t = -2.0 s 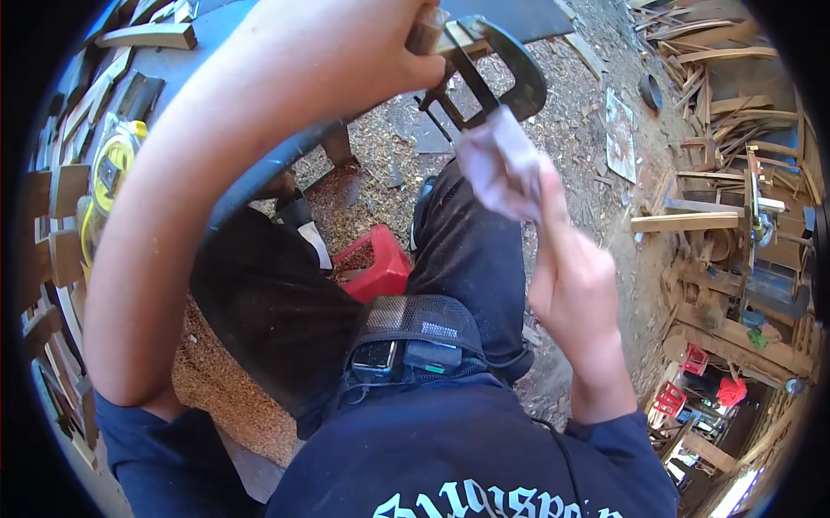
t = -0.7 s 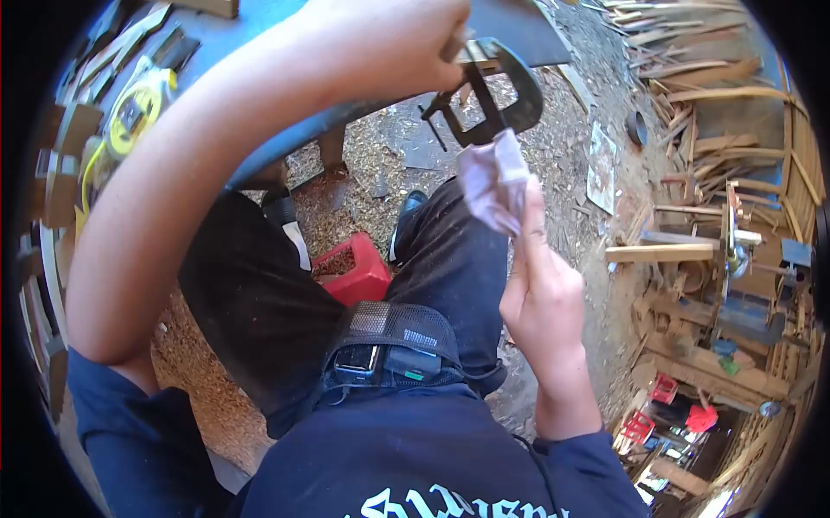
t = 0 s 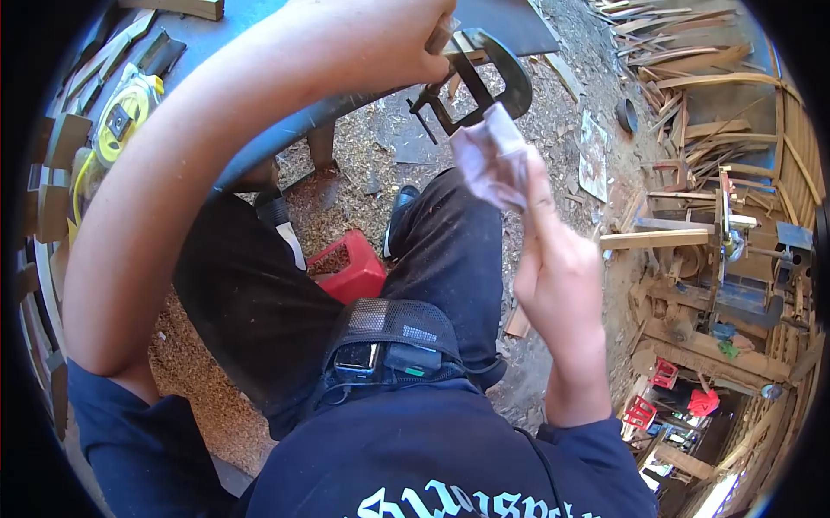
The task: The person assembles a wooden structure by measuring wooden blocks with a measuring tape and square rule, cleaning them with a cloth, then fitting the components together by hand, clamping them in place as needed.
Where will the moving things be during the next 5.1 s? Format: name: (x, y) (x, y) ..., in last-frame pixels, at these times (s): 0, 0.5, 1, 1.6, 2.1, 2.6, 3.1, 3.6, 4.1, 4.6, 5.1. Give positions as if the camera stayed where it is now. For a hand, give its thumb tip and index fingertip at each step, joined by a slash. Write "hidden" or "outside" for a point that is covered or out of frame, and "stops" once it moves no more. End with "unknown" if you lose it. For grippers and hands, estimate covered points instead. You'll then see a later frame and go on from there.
saw blade with cloth-wrapped handle: (503, 137) (474, 107) (478, 118) (474, 144) (460, 106) (487, 135) (517, 53) (425, 2) outside stops
dark wooden bar with light end block: (440, 35) (438, 36) (423, 32) (410, 27) (413, 27) (404, 30) (353, 5) (167, 73) (155, 128) (102, 401) hidden
left hand: (426, 62)/(400, 55) (448, 65)/(418, 55) (434, 60)/(425, 12) (417, 52)/outside (432, 60)/(418, 8) (420, 61)/(398, 16) outside unknown
right hand: (521, 219)/(524, 138) (509, 205)/(509, 119) (520, 222)/(528, 124) (516, 249)/(517, 168) (504, 208)/(496, 134) (531, 244)/(535, 158) (590, 96)/(588, 82) (517, 21)/outside unknown

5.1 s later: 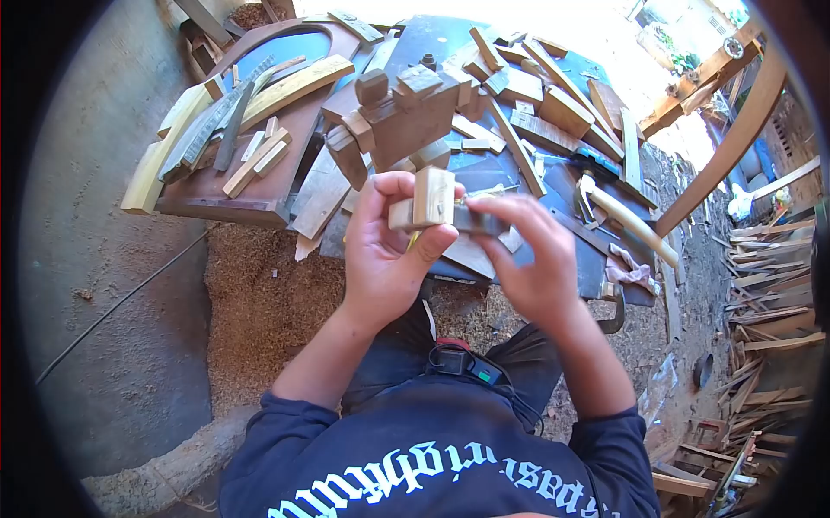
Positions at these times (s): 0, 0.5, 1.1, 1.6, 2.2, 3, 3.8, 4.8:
dark wooden bar with light end block: (456, 215) (417, 123) (420, 110) (421, 118) (427, 119) (436, 116) (434, 120) (424, 119)
left hand: (460, 235)/(426, 181) (404, 150)/(359, 85) (409, 128)/(355, 86) (406, 134)/(370, 101) (403, 143)/(367, 108) (419, 145)/(403, 87) (414, 145)/(391, 93) (390, 134)/(370, 88)
right hand: (480, 242)/(474, 201) (456, 131)/(432, 104) (452, 120)/(445, 84) (455, 116)/(442, 86) (468, 110)/(452, 79) (470, 111)/(452, 81) (467, 111)/(451, 80) (463, 124)/(462, 88)

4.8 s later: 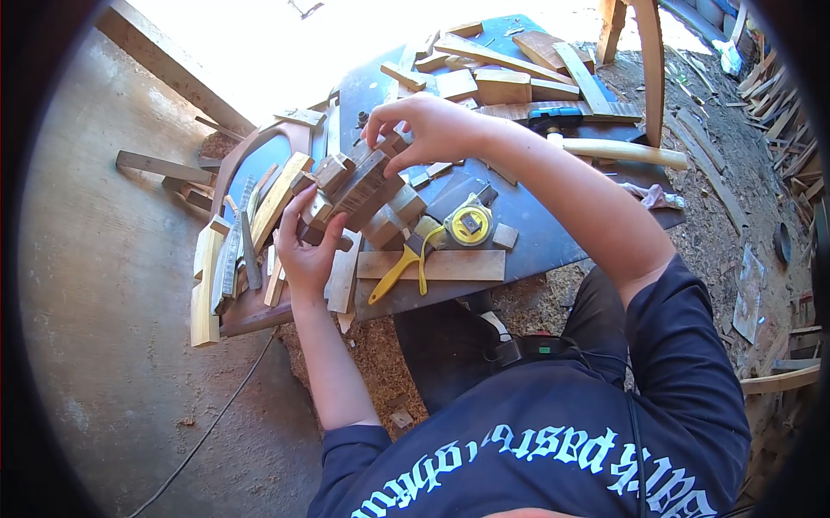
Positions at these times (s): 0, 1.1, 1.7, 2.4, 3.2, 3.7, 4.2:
short pale wooden stick: (271, 260) (271, 260) (271, 260) (260, 241) (239, 199) (238, 207) (267, 262)
left hand: (345, 215)/(311, 189) (340, 220)/(309, 194) (338, 221)/(307, 195) (276, 236)/(272, 239) (249, 204)/(238, 180) (244, 215)/(236, 195) (265, 270)/(259, 265)
right hand: (392, 174)/(374, 146) (388, 177)/(361, 164) stops

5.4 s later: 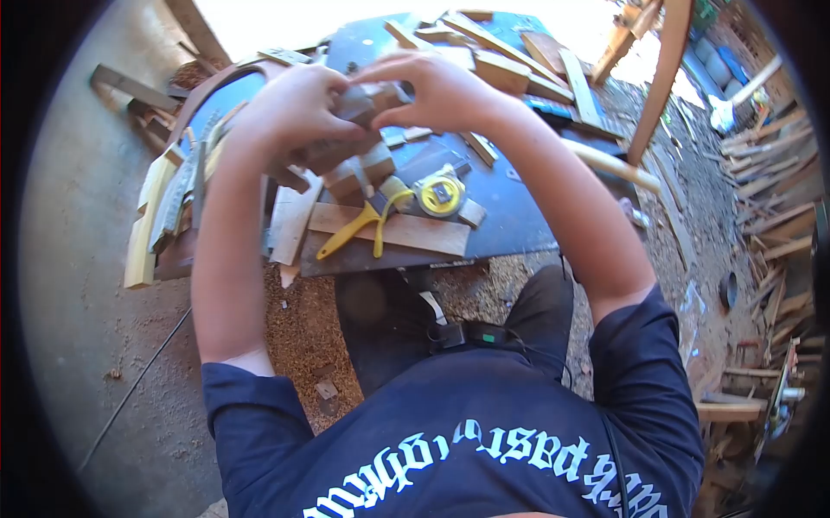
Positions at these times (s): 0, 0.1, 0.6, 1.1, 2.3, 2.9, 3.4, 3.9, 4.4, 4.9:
dark wooden bar with light end block: (340, 140) (337, 146) (342, 141) (348, 137) (352, 138) (342, 141) (352, 137) (350, 137) (359, 141) (361, 143)
dark metal C-clamp: (570, 268) (570, 268) (570, 268) (599, 260) (552, 249) (548, 248) (552, 247) (546, 247) (546, 246) (511, 259)
left hand: (351, 131)/(344, 96) (349, 130)/(347, 98) (347, 130)/(339, 91) (349, 127)/(343, 93) (361, 135)/(348, 105) (346, 137)/(343, 100) (363, 136)/(353, 103) (350, 134)/(347, 97) (356, 132)/(361, 103) (352, 132)/(357, 101)
right hand: (376, 125)/(350, 82) (397, 105)/(380, 60) (582, 184)/(569, 172) (597, 246)/(589, 221) (568, 242)/(560, 244) (551, 259)/(553, 246) (545, 262)/(556, 248) (543, 251)/(547, 249) (552, 247)/(560, 245) (520, 257)/(524, 248)

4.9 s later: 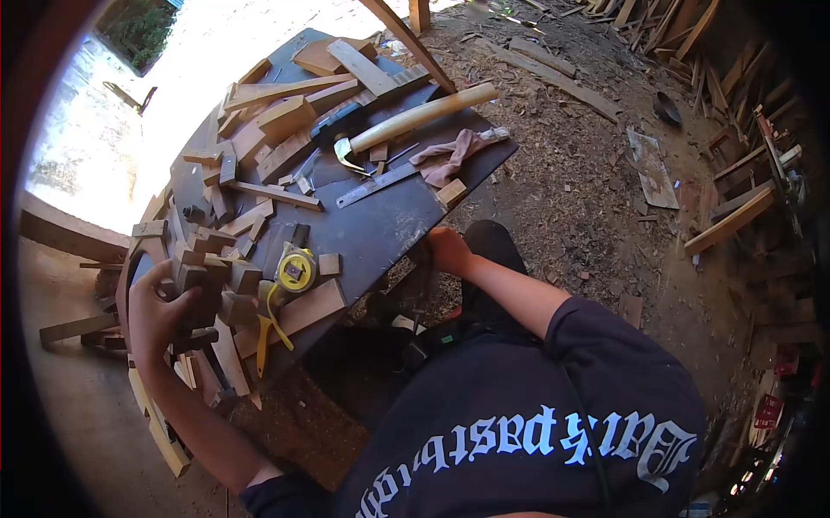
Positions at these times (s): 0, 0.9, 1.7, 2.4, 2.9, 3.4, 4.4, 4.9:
dark wooden bar with light end block: (205, 293) (205, 295) (204, 293) (200, 297) (198, 302) (197, 307) (199, 304) (190, 304)
dark metal C-clamp: (421, 253) (401, 260) stops
small light wooden block: (451, 193) (451, 193) (451, 193) (398, 184) (175, 257) (177, 267) (186, 250) (181, 258)
left hand: (191, 294)/(183, 265) (190, 291)/(179, 263) (190, 290)/(180, 263) (192, 294)/(172, 266) (190, 295)/(174, 277) (192, 294)/(174, 281) (182, 289)/(146, 252) (216, 315)/(222, 296)
right hand: (424, 248)/(421, 238) (413, 283)/(408, 287) (461, 275)/(460, 269) (408, 194)/(405, 182) (176, 274)/(168, 259) (183, 285)/(168, 269) (191, 262)/(175, 250) (190, 273)/(174, 261)

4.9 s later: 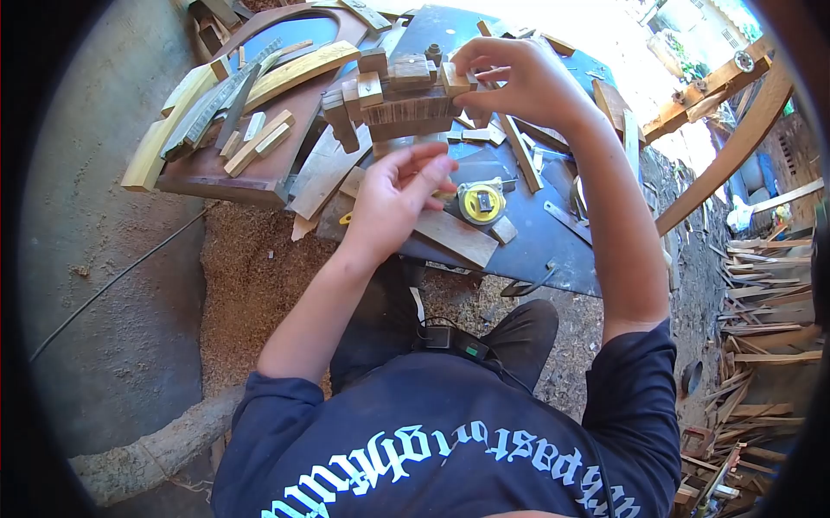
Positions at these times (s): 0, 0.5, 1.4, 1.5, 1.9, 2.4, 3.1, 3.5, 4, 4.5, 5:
dark wooden bar with light end block: (407, 110) (407, 107) (523, 227) (542, 238) (543, 204) (558, 205) (549, 199) stops
small light wooden block: (454, 80) (457, 78) (555, 243) (560, 260) (615, 279) (594, 297) (599, 278) (576, 268) (568, 265) (560, 262) (607, 277)
dark sandpaper sheet: (480, 172) (480, 172) (480, 172) (480, 172) (480, 172) (480, 172) (480, 172) (480, 172) (519, 203) (557, 238) (593, 273)
left hand: (446, 159)/(446, 148) (431, 92)/(446, 109) (550, 240)/(550, 232) (566, 250)/(561, 241) (564, 227)/(538, 219) (566, 235)/(534, 214) (455, 259)/(450, 252) (453, 230)/(448, 221) (494, 170)/(518, 164) (562, 178)/(562, 173) (607, 260)/(602, 246)
right hand: (462, 103)/(460, 76) (462, 100)/(460, 73) (578, 257)/(594, 252) (588, 272)/(604, 270) (628, 296)/(643, 290) (622, 295)/(622, 293) (608, 285)/(619, 261) (579, 271)/(593, 253) (580, 273)/(590, 254) (579, 275)/(591, 255) (619, 290)/(637, 275)

